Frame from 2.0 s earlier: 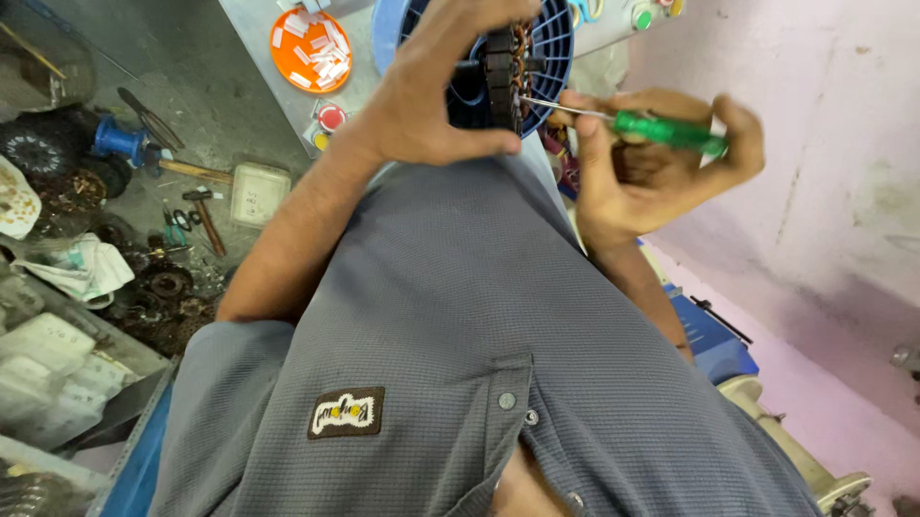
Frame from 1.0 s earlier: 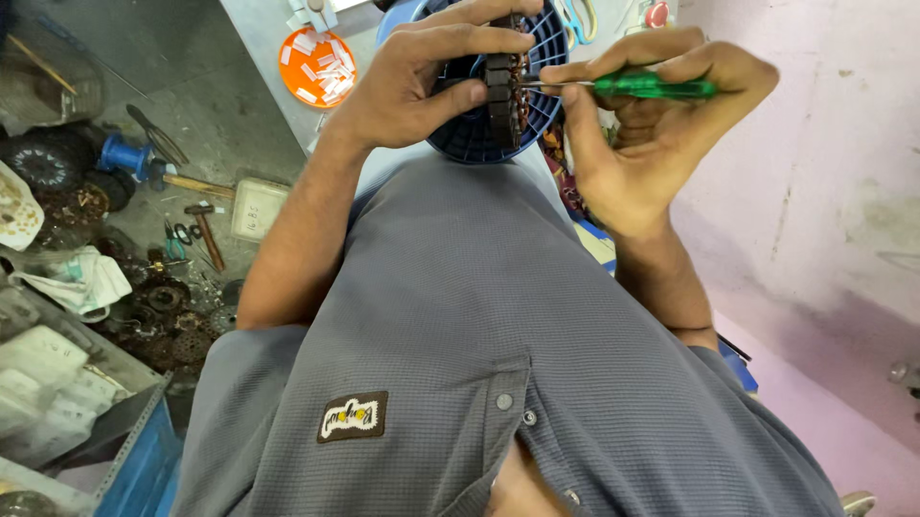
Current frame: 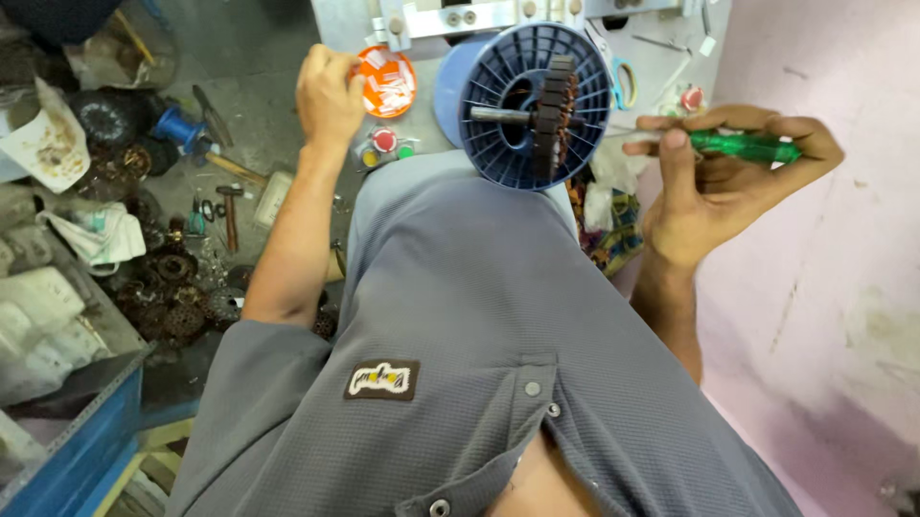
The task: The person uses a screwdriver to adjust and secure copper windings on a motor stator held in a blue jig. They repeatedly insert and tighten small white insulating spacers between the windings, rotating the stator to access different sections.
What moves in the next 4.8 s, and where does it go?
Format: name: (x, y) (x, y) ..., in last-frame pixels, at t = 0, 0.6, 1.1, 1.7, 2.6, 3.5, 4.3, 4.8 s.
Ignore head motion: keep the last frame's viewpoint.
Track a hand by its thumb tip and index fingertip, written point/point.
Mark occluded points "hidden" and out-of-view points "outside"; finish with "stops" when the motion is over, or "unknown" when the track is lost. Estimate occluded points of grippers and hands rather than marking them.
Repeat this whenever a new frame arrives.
green-handled screwdriver: (712, 142) (691, 144) (637, 178) (618, 187) (622, 183) (618, 184) (620, 155) (648, 128)
motor stator with copper windings: (553, 118) (553, 118) (553, 118) (553, 118) (562, 126) (558, 128) (559, 130) (565, 132)
small white insulating spacer: hidden hidden (471, 93) (565, 166) (585, 139) (581, 143) (578, 140) hidden
left hand: (359, 73)/(354, 62) (365, 69)/(366, 59) (452, 101)/(442, 86) (553, 167)/(554, 155) (539, 142)/(581, 91) (550, 147)/(572, 112) (551, 133)/(572, 109) (544, 150)/(579, 108)
right hand: (678, 122)/(772, 126) (654, 129)/(742, 128) (599, 158)/(601, 129) (578, 163)/(583, 155) (588, 151)/(603, 140) (586, 150)/(596, 147) (588, 145)/(591, 142) (587, 143)/(607, 131)

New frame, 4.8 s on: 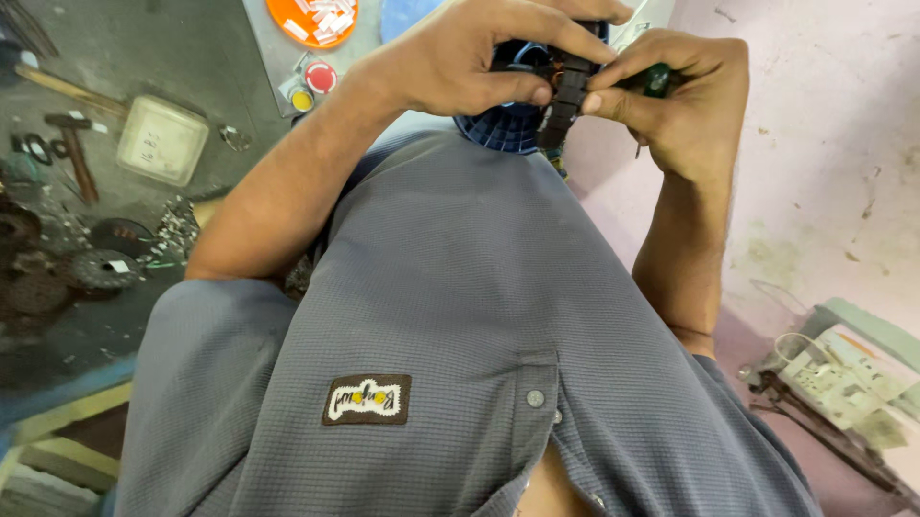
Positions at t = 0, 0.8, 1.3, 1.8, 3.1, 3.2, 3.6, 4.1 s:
green-handled screwdriver: (651, 83) (686, 111) (618, 160) (712, 105) (721, 116) (725, 116) (665, 159) (644, 163)
motor stator with copper windings: (569, 86) (564, 74) (567, 73) (598, 85) (622, 88) stops
left hand: (537, 104)/(590, 57) (541, 145)/(577, 61) (517, 76)/(531, 32) (542, 74)/(578, 33) (324, 13)/(314, 6) (321, 4)/outside (385, 0)/outside (568, 111)/(577, 94)
right hand: (581, 96)/(604, 83) (687, 98)/(757, 85) (600, 130)/(673, 171) (658, 80)/(767, 99) (698, 99)/(782, 106) (703, 100)/(787, 106) (640, 125)/(646, 86) (588, 130)/(611, 116)

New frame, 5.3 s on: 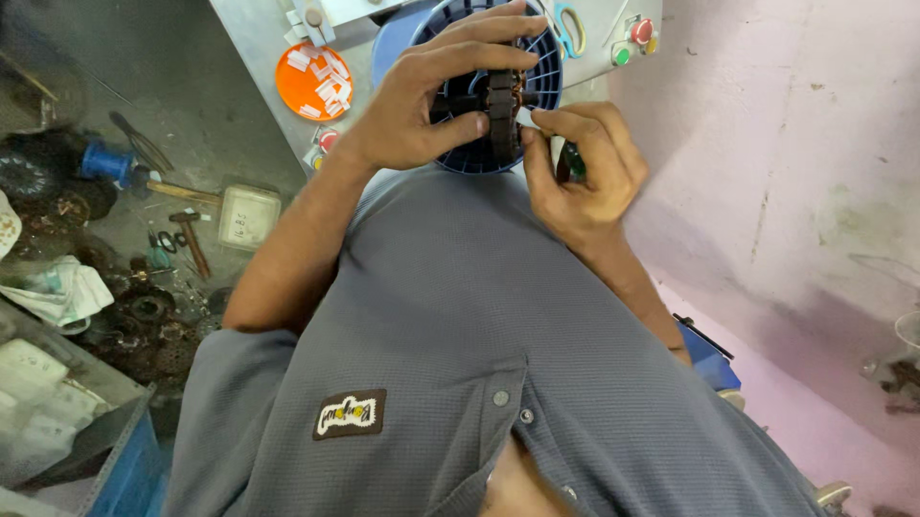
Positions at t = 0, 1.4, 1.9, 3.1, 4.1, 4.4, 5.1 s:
green-handled screwdriver: (572, 161) (595, 111) (591, 97) (594, 128) (654, 114) (621, 135) (580, 155)
motor stator with copper windings: (505, 103) (503, 114) (498, 122) (535, 118) (550, 137) stops
left hand: (487, 128)/(525, 64) (497, 132)/(522, 79) (495, 153)/(521, 74) (558, 174)/(540, 19) (550, 173)/(577, 53) stops
right hand: (531, 126)/(543, 118) (539, 128)/(544, 113) (536, 120)/(550, 84) (558, 122)/(632, 88) (594, 118)/(674, 44) (584, 140)/(672, 73) (562, 151)/(599, 114)

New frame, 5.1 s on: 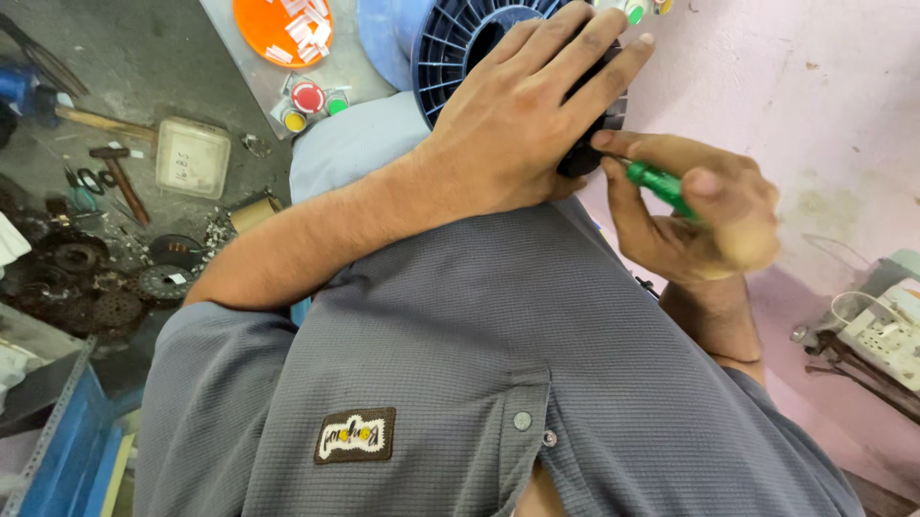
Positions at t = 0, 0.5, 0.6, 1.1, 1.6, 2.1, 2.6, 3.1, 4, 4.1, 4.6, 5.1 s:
green-handled screwdriver: (651, 180) (764, 175) (732, 171) (657, 187) (643, 140) (710, 114) (643, 169) (754, 140) (634, 166) (608, 188) (626, 214) (628, 160)
motor stator with copper windings: (598, 129) (567, 110) (568, 93) (589, 93) (577, 102) (582, 112) (597, 112) (582, 108) stops
small white insulating spacer: hidden hidden hidden hidden hidden hidden hidden hidden (414, 75) (505, 161) (556, 178) (575, 134)
left hand: (578, 160)/(651, 32) (566, 157)/(618, 14) (553, 153)/(606, 13) (528, 91)/(574, 28) (526, 92)/(563, 59) (540, 92)/(566, 59) (540, 85)/(564, 30) outside (388, 83)/(379, 79) (469, 151)/(468, 150) (538, 180)/(546, 175) (550, 143)/(559, 124)
right hand: (614, 157)/(710, 154) (701, 144)/(895, 204) (669, 147)/(858, 198) (611, 152)/(729, 217) (602, 128)/(691, 154) (640, 89)/(781, 90) (608, 128)/(697, 168) (709, 110)/(846, 124) (594, 152)/(588, 122) (547, 174)/(556, 140) (570, 170)/(581, 172) (587, 130)/(603, 125)

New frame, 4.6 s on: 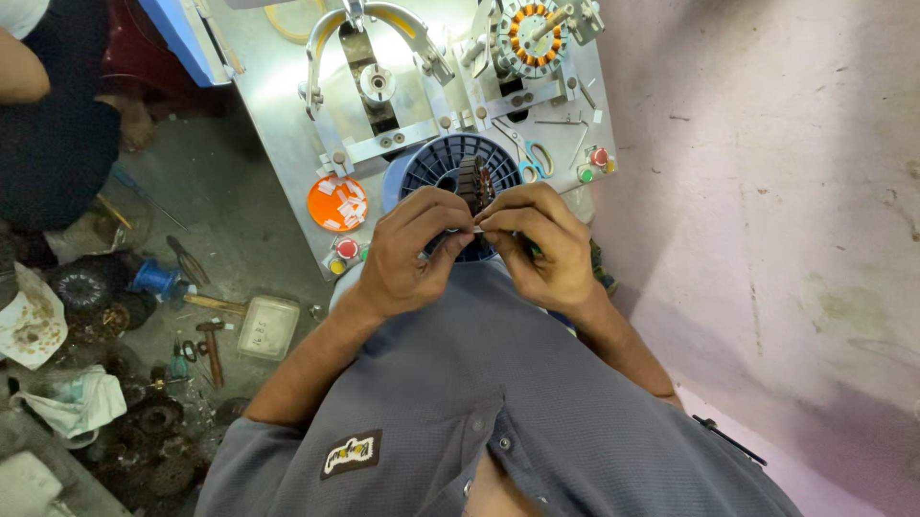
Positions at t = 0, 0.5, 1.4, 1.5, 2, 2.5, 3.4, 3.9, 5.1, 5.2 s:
green-handled screwdriver: (529, 247) (534, 223) (522, 237) (521, 234) (547, 195) (551, 194) (556, 229) (540, 197) (562, 174) (559, 169)
small white insulating spacer: (477, 228) (493, 210) (493, 208) (494, 206) (500, 211) hidden hidden hidden hidden hidden
left hand: (469, 233)/(466, 223) (477, 216)/(474, 200) (472, 216)/(491, 188) (473, 212)/(491, 188) (472, 220)/(494, 182) (476, 232)/(494, 174) (468, 202)/(470, 167) (471, 200)/(482, 165) (480, 204)/(491, 177) (479, 203)/(492, 174)
right hand: (489, 226)/(488, 221) (506, 211)/(510, 204) (500, 214)/(500, 211) (501, 215)/(499, 210) (506, 213)/(510, 202) (512, 210)/(520, 188) (531, 219)/(589, 223) (522, 200)/(558, 193) (527, 179)/(574, 149) (526, 177)/(571, 143)

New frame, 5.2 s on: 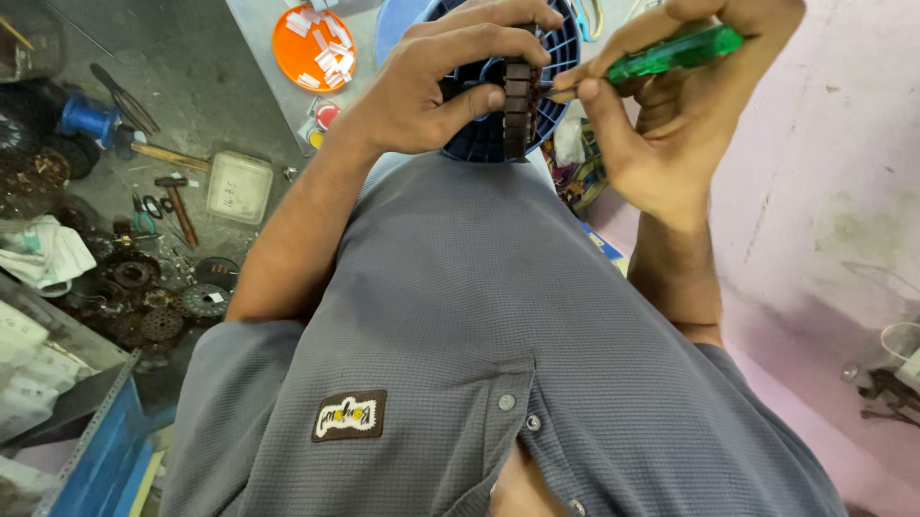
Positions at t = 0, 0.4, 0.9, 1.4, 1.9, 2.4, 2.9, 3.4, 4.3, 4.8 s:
green-handled screwdriver: (647, 63) (679, 129) (685, 105) (683, 117) (587, 170) (578, 168) (595, 158) (589, 160) (574, 171) (596, 134)
small white insulating spacer: hidden hidden hidden hidden (516, 141) (524, 136) (531, 132) (537, 120) stops
left hand: (508, 100)/(534, 56) (399, 68)/(383, 41) (320, 82)/(303, 79) (309, 74)/(295, 69) (502, 142)/(505, 123) (506, 144)/(517, 135) (521, 144)/(520, 124) (521, 130)/(524, 97) (504, 131)/(531, 80) (502, 117)/(528, 78)
right hand: (587, 69)/(684, 23) (620, 101)/(742, 111) (643, 95)/(766, 82) (649, 99)/(729, 65) (519, 146)/(527, 133) (541, 142)/(541, 136) (540, 135)/(554, 118) (545, 126)/(568, 117) (537, 124)/(546, 125) (544, 124)/(549, 116)

